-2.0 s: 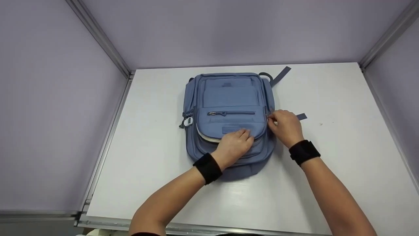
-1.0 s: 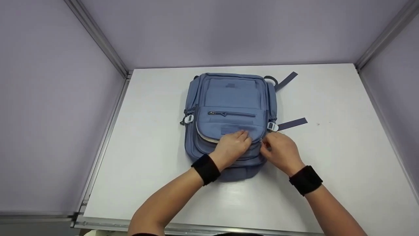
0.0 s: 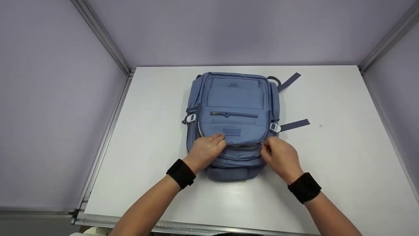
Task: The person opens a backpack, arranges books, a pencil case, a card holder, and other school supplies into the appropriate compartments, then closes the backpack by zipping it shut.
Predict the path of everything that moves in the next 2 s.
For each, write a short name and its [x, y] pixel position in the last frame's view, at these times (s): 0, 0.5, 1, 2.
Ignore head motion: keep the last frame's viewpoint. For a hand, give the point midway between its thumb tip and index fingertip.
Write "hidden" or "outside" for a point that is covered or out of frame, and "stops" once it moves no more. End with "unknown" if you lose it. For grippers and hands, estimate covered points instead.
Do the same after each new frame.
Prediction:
right hand: [264, 146] [242, 151] [232, 150] [234, 143]

